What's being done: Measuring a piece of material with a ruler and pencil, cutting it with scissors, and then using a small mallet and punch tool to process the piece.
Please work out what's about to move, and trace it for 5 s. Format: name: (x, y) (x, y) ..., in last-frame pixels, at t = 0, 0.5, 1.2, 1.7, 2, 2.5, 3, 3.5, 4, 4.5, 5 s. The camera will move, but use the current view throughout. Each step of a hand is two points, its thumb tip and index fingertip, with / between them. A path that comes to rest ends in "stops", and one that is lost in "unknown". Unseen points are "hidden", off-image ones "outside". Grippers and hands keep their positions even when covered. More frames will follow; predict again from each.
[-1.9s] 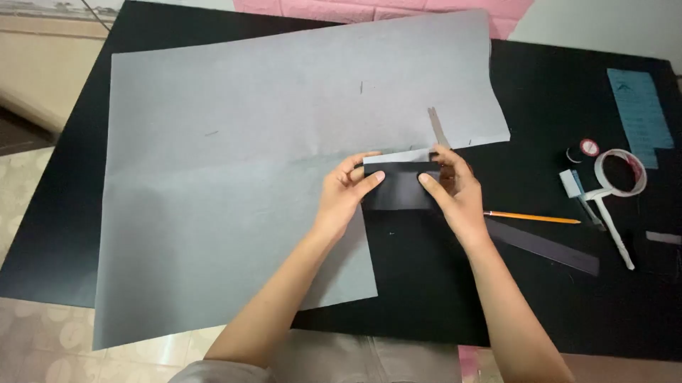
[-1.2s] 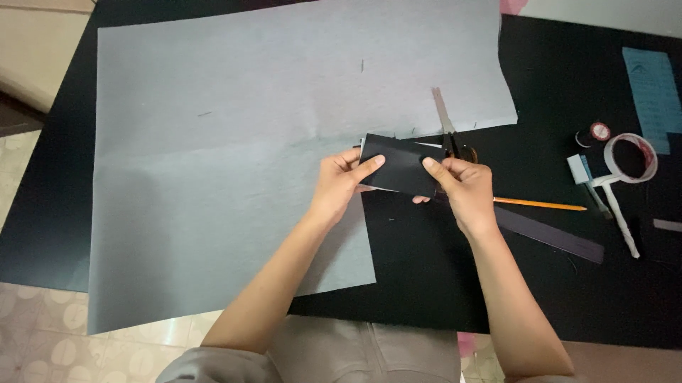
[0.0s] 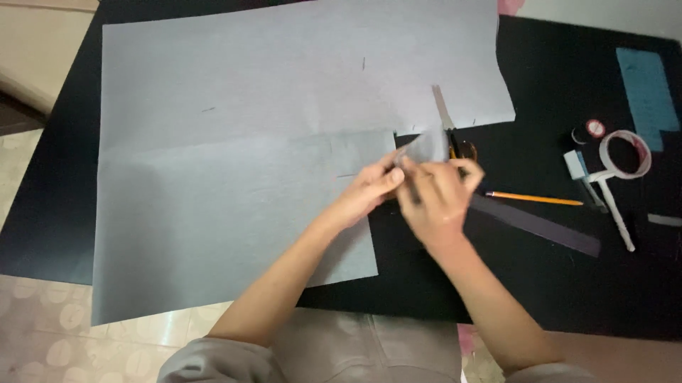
small rectangular piece of black and grey material: (422, 152) (392, 162) (381, 177) (395, 209) (396, 210) (410, 216) stops
translucent purple ruler: (514, 217) (495, 214) (497, 210) (509, 221) (511, 222) (572, 210) (467, 227) (461, 221) (461, 214) stops
left hand: (406, 171)/(413, 145) (374, 157)/(366, 164) (391, 241)/(379, 199) (398, 269)/(390, 229) (395, 268)/(390, 226) (409, 275)/(405, 233) (410, 258)/(415, 227) (416, 258)/(412, 225) (412, 253)/(407, 218) stops
right hand: (406, 169)/(406, 168) (470, 216)/(474, 193) (489, 215)/(501, 202) (517, 237)/(505, 204) (513, 228)/(505, 220) (617, 212)/(621, 225) (479, 225)/(466, 224) (476, 228)/(476, 208) (476, 221)/(477, 210) (477, 220)/(478, 211) (535, 202)/(537, 187)

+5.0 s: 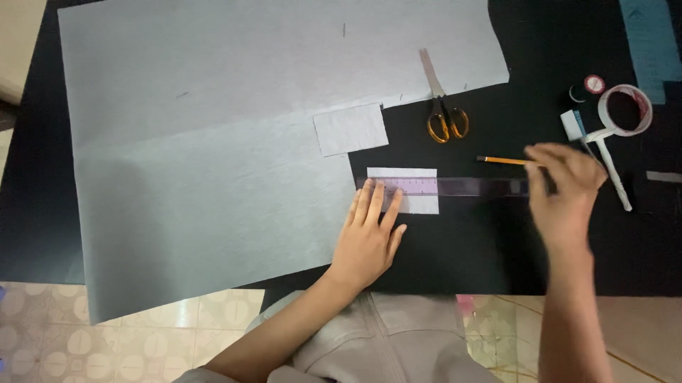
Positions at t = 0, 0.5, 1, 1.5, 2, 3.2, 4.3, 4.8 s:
translucent purple ruler: (452, 187) (452, 187) (452, 188) (451, 189) (455, 191) (450, 187) (451, 190) (448, 220)
orange pencil: (522, 162) (520, 159) (561, 141) (491, 161) (432, 160) (504, 164) (384, 134) (508, 240)
left hand: (406, 228)/(401, 192) (406, 229)/(400, 193) (404, 229)/(401, 194) (397, 226)/(401, 195) (395, 233)/(399, 199) (396, 231)/(401, 197) (397, 232)/(400, 199) (388, 222)/(393, 207)
right hand: (531, 167)/(532, 152) (518, 162)/(515, 145) (560, 143)/(557, 136) (481, 134)/(432, 161) (384, 149)/(385, 173) (453, 151)/(454, 181) (353, 149)/(358, 165) (475, 250)/(476, 204)

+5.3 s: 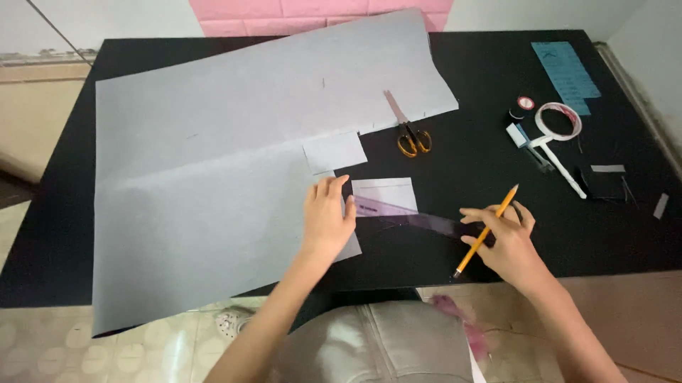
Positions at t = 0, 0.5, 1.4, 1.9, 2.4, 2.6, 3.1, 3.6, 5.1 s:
small rectangular piece of black and grey material: (385, 197) (388, 196) (366, 120) (347, 143) (347, 150) (341, 141) (332, 110) (299, 95) (367, 129)
translucent purple ruler: (432, 222) (492, 150) (487, 140) stops
orange pencil: (486, 231) (522, 160) (443, 119) stops
orange-handled scissors: (405, 123) (405, 123) (402, 121) (404, 123) (405, 114) (386, 127) (414, 111) (362, 153) (421, 100)
left hand: (350, 197)/(346, 177) (380, 207)/(360, 181) (363, 109)/(356, 103) (351, 128)/(342, 139) (348, 130)/(338, 149) (336, 124)/(332, 143) (344, 129)/(339, 128) (322, 111)/(317, 117) (345, 142)/(347, 135)
right hand: (469, 243)/(464, 213) (508, 165)/(505, 148) (411, 115)/(401, 127) (407, 141)/(418, 140) (391, 127)/(395, 143) (373, 151)/(374, 160) (408, 124)/(399, 147) (360, 177)/(370, 188) (397, 124)/(403, 135)

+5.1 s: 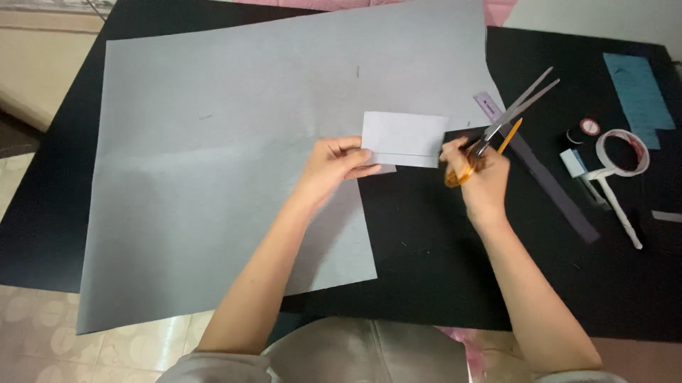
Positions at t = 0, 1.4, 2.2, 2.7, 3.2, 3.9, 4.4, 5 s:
small rectangular piece of black and grey material: (403, 139) (400, 187) (401, 188) (403, 189) (414, 160) (410, 162) stops
small rectangular piece of black and grey material: (382, 168) (382, 168) (367, 155) (364, 154) (365, 166) (366, 153) stops
orange-handled scissors: (491, 131) (454, 144) (441, 136) stops
left hand: (376, 152)/(379, 143) (345, 176)/(348, 142) (355, 165)/(342, 142) (353, 166)/(344, 142) (385, 153)/(389, 151) (392, 160)/(404, 156) (395, 160)/(410, 160) (393, 154)/(409, 159)
right hand: (441, 140)/(446, 153) (449, 151)/(467, 139) (412, 195)/(409, 166) (414, 196)/(415, 175) (435, 158)/(422, 177) (441, 154)/(432, 158) (434, 152)/(434, 159) (434, 152)/(433, 162)

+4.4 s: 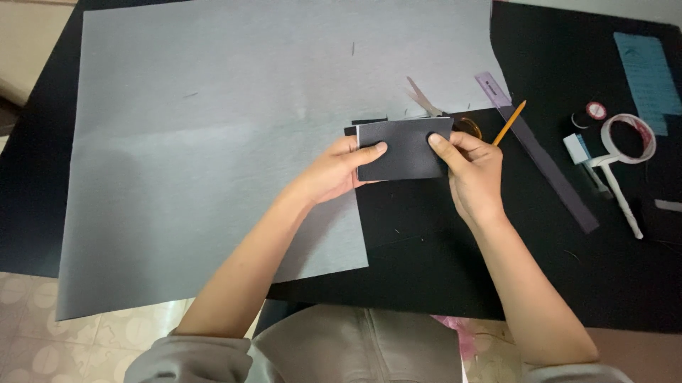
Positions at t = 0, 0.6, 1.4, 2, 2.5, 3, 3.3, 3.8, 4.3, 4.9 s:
small rectangular piece of black and grey material: (404, 149) (402, 149) (465, 131) (375, 122) (374, 121) (358, 116) (377, 110) (400, 176) (341, 84) (324, 72)
orange-handled scissors: (435, 112) (435, 112) (435, 112) (434, 115) (432, 118) (446, 109) (464, 119) (462, 129) (389, 143) (376, 145)
left hand: (387, 144)/(404, 145) (385, 138)/(402, 143) (325, 97)/(354, 105) (370, 122)/(378, 120) (347, 110)/(364, 118) (340, 116)/(332, 112) (367, 125)/(360, 110) (393, 191)/(393, 185) (348, 106)/(345, 110) (336, 92)/(335, 98)
right hand: (428, 136)/(428, 143) (429, 136)/(427, 147) (471, 119)/(497, 119) (447, 144)/(455, 137) (443, 145)/(457, 128) (446, 132)/(457, 118) (431, 128)/(427, 140) (419, 137)/(430, 145) (394, 169)/(394, 186) (381, 180)/(397, 198)

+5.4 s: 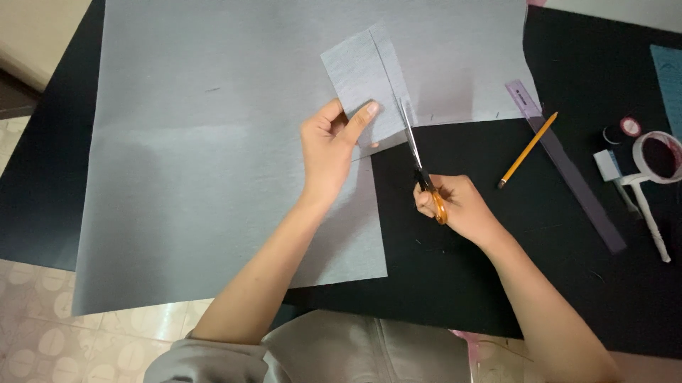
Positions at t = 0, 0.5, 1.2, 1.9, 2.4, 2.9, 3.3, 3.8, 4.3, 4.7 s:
small rectangular piece of black and grey material: (369, 85) (370, 86) (370, 85) (370, 84) (370, 84) (368, 85) (373, 90) (386, 103) stops
left hand: (376, 103)/(372, 111) (377, 107)/(374, 108) (375, 106)/(371, 108) (378, 104)/(375, 107) (372, 106)/(369, 112) (374, 108)/(372, 111) (364, 112)/(361, 117) (389, 123)/(385, 125) stops

